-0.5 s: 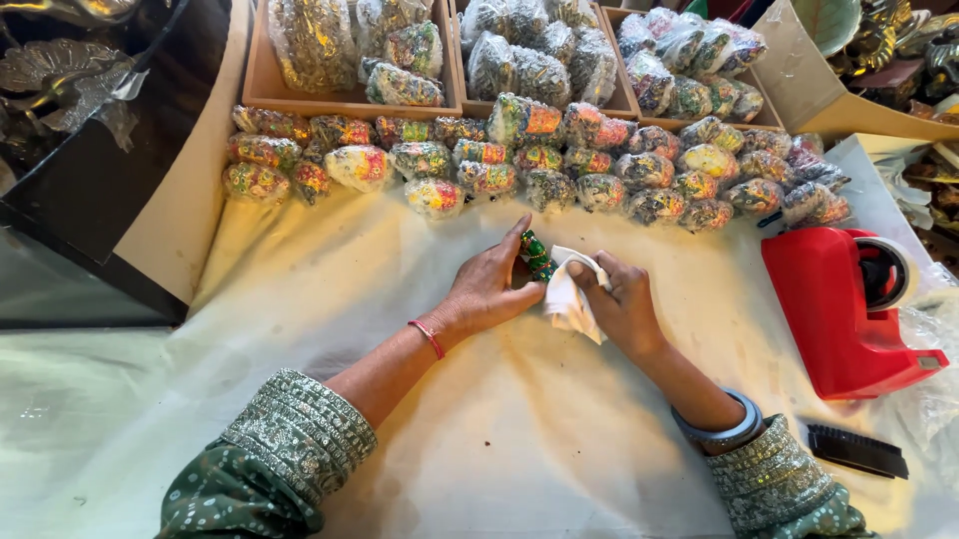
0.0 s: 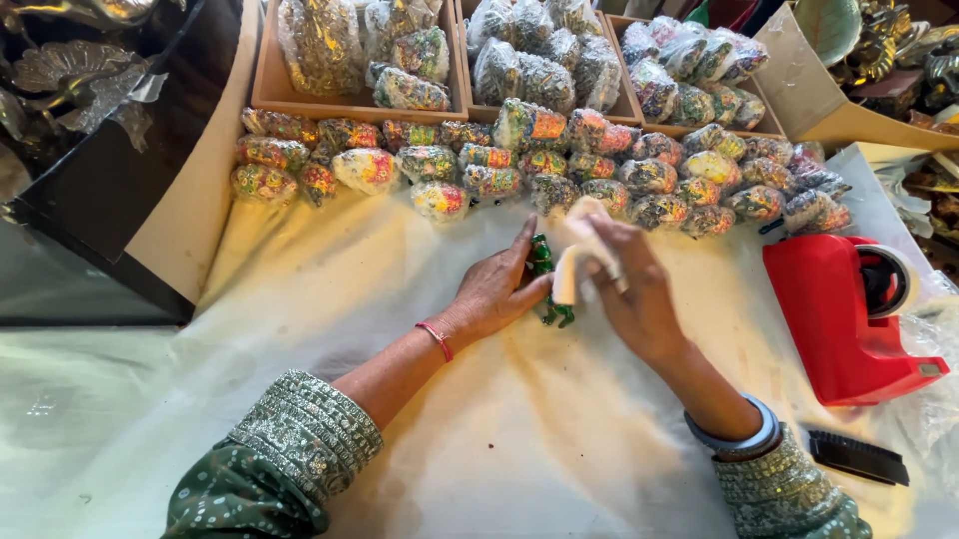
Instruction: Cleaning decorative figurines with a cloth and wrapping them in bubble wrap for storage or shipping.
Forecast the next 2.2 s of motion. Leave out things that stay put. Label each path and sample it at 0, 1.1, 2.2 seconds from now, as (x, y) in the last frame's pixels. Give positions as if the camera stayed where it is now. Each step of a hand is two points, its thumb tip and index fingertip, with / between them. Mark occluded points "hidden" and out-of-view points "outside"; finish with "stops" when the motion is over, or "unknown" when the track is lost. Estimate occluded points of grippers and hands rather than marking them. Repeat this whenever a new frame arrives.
white cleaning cloth: (580, 252) (557, 283) (558, 269)
left hand: (550, 280)/(525, 215) (540, 287)/(525, 221) (552, 306)/(548, 256)
right hand: (587, 264)/(587, 233) (530, 335)/(546, 263) (561, 291)/(563, 247)

